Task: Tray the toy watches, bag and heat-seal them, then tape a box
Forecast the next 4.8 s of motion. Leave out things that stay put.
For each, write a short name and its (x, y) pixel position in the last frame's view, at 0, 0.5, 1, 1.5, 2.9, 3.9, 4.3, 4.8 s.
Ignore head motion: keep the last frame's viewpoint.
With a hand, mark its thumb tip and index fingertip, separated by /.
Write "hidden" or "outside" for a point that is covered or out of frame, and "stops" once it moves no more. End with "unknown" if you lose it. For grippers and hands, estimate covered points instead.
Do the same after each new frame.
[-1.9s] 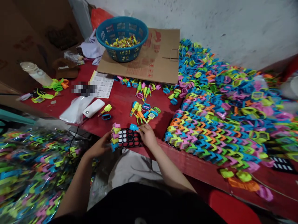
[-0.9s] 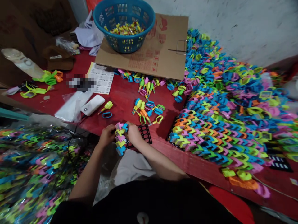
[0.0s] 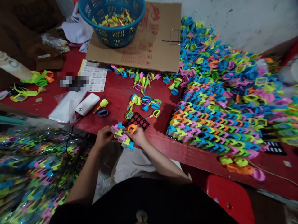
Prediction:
black plastic grid tray: (133, 127) (133, 125) (133, 125) (132, 128) (130, 128) (131, 125) (131, 125) (126, 129)
orange toy watch: (132, 129) (131, 128) (126, 129) (125, 128) (123, 130) (122, 129) (121, 129) (120, 128)
yellow toy watch: (156, 113) (156, 113) (156, 113) (155, 117) (128, 133) (126, 134) (124, 131) hidden
green toy watch: (129, 115) (129, 115) (129, 115) (129, 115) (129, 115) (139, 130) (130, 133) (129, 133)
left hand: (116, 132)/(116, 133) (116, 133)/(118, 132) (123, 131)/(119, 131) (124, 132)/(119, 131) (124, 136)/(120, 133) (119, 134)/(116, 134) stops
right hand: (122, 132)/(126, 132) (125, 132)/(125, 132) (129, 132)/(125, 130) (148, 117)/(151, 114) (133, 111)/(127, 110) (127, 137)/(129, 137) (130, 142)/(127, 140) (129, 106)/(129, 101)

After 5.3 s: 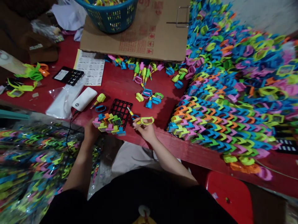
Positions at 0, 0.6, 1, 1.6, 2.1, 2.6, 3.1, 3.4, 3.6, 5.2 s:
black plastic grid tray: (118, 115) (120, 115) (117, 114) (117, 114) (118, 113) (117, 118) (118, 119) (117, 119) (117, 119) (122, 124)
yellow toy watch: (147, 121) (134, 124) (134, 122) (134, 121) (126, 121) (114, 127) hidden hidden hidden hidden
blue toy watch: (135, 117) (135, 115) (135, 115) (135, 115) (135, 115) (135, 115) (143, 116) (133, 114) (130, 114) (123, 114)
left hand: (106, 124)/(103, 123) (107, 130)/(104, 132) (108, 130)/(106, 131) (105, 130)/(106, 131) (107, 129)/(106, 127) (100, 127)/(98, 117) (122, 134)/(116, 114) (114, 137)/(109, 119) (112, 137)/(111, 123) (116, 121)/(99, 101)
right hand: (135, 120)/(135, 119) (122, 126)/(127, 126) (124, 124)/(127, 124) (124, 125)/(127, 123) (125, 126)/(124, 126) (139, 118)/(132, 119) (142, 128)/(141, 124) (138, 124)/(139, 119) (127, 133)/(125, 131) (113, 119)/(117, 119)

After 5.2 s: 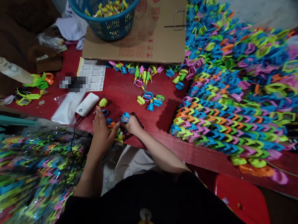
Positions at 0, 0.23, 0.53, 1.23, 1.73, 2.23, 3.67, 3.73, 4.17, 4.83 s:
blue toy watch: (125, 118) (123, 118) (115, 118) hidden hidden hidden hidden hidden hidden hidden
blue toy watch: (157, 103) (157, 103) (157, 103) (137, 108) (123, 124) (118, 123) hidden hidden hidden hidden
blue toy watch: (150, 107) (150, 107) (150, 107) (150, 107) (150, 107) (146, 102) (128, 130) (127, 129) (123, 128) hidden
pink toy watch: hidden hidden hidden hidden (138, 84) (138, 84) (138, 84) (138, 84) (138, 84) (131, 96)
left hand: (119, 125)/(102, 107) (117, 124)/(107, 108) (117, 121)/(113, 108) (114, 116)/(115, 111) (109, 116)/(112, 109) (116, 121)/(118, 112) (113, 123)/(117, 115) (113, 123)/(117, 114) (120, 126)/(122, 116) (116, 119)/(118, 109)
right hand: (115, 123)/(119, 123) (116, 123)/(117, 123) (116, 122)/(113, 121) (127, 111)/(128, 110) (120, 127)/(119, 127) (144, 105)/(137, 103) (119, 132)/(124, 132) (119, 131)/(123, 133) (124, 133)/(121, 132) (138, 103)/(138, 100)

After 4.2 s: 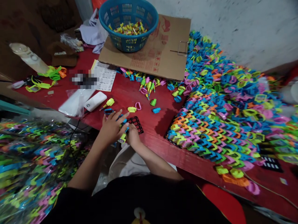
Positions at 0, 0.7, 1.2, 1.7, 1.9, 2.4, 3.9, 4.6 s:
black plastic grid tray: (129, 128) (126, 124) (128, 121) (126, 119) (128, 121) (128, 121) (129, 121) (126, 124)
pink toy watch: (143, 91) (137, 100) (131, 125) (127, 124) hidden hidden hidden hidden
green toy watch: hidden hidden (146, 81) (146, 81) (146, 81) (141, 87) (135, 129) hidden
pink toy watch: hidden hidden hidden hidden hidden (148, 88) (157, 112) (157, 112)
pink toy watch: hidden hidden hidden hidden hidden (144, 85) (151, 107) (151, 107)
left hand: (126, 124)/(128, 116) (123, 117)/(125, 109) (119, 114)/(121, 106) (127, 124)/(130, 118) (127, 124)/(130, 118) (127, 123)/(130, 117) (125, 122)/(130, 115) (125, 127)/(128, 114)
right hand: (125, 133)/(123, 131) (142, 108)/(143, 105) (123, 128)/(125, 129) (127, 124)/(125, 121) (141, 88)/(145, 84) (142, 95)/(141, 89) (126, 132)/(127, 131) (148, 132)/(149, 132)

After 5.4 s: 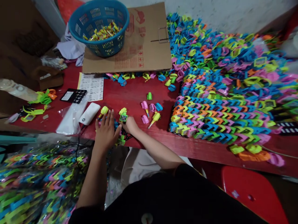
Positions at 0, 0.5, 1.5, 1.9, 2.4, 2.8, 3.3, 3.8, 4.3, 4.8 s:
yellow toy watch: (156, 116) (156, 116) (127, 123) (123, 125) hidden hidden hidden hidden hidden hidden
pink toy watch: (152, 108) (152, 108) (152, 108) (152, 108) (152, 108) (126, 127) (119, 127) hidden hidden hidden
pink toy watch: (144, 105) (144, 105) (144, 105) (144, 105) (144, 105) (144, 105) (144, 105) (147, 105) (127, 130) (122, 130)
left hand: (120, 125)/(113, 111) (119, 125)/(119, 115) (118, 123)/(120, 113) (119, 124)/(124, 116) (116, 124)/(120, 118) (116, 124)/(121, 117) (118, 125)/(120, 116) (118, 123)/(118, 115) (117, 124)/(118, 115) (118, 125)/(120, 117)
right hand: (119, 123)/(120, 123) (135, 125)/(133, 122) (121, 126)/(121, 125) (122, 128)/(120, 127) (152, 115)/(153, 114) (120, 130)/(122, 130) (123, 129)/(120, 128) (137, 114)/(137, 114) (120, 133)/(122, 135) (122, 136)/(118, 133)

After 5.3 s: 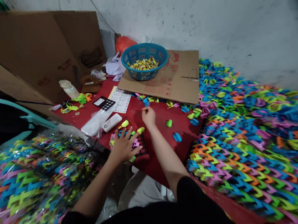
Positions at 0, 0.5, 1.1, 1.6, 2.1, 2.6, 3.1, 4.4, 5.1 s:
black plastic grid tray: (134, 147) (134, 147) (134, 147) (133, 146) (134, 145) (132, 147) (132, 147) (132, 147) (122, 131)
pink toy watch: hidden (136, 104) (147, 122) (138, 148) (137, 147) hidden hidden hidden hidden
pink toy watch: (176, 105) (176, 105) (176, 105) (176, 105) (176, 105) (177, 105) (165, 107) hidden hidden
yellow toy watch: (125, 124) (125, 124) (125, 124) (125, 124) (125, 124) (125, 124) (125, 124) (125, 122) (142, 117)
left hand: (139, 146)/(139, 134) (136, 140)/(135, 129) (135, 138)/(135, 127) (136, 139)/(135, 128) (137, 139)/(137, 129) (132, 145)/(136, 129) (134, 144)/(136, 130) (132, 144)/(137, 134) (136, 138)/(140, 128)
right hand: (144, 114)/(141, 112) (144, 105)/(142, 105) (152, 131)/(151, 130) (134, 151)/(137, 151) (133, 152)/(130, 148) (168, 106)/(169, 104) (156, 116)/(158, 115) (127, 122)/(124, 120) (145, 114)/(143, 109)

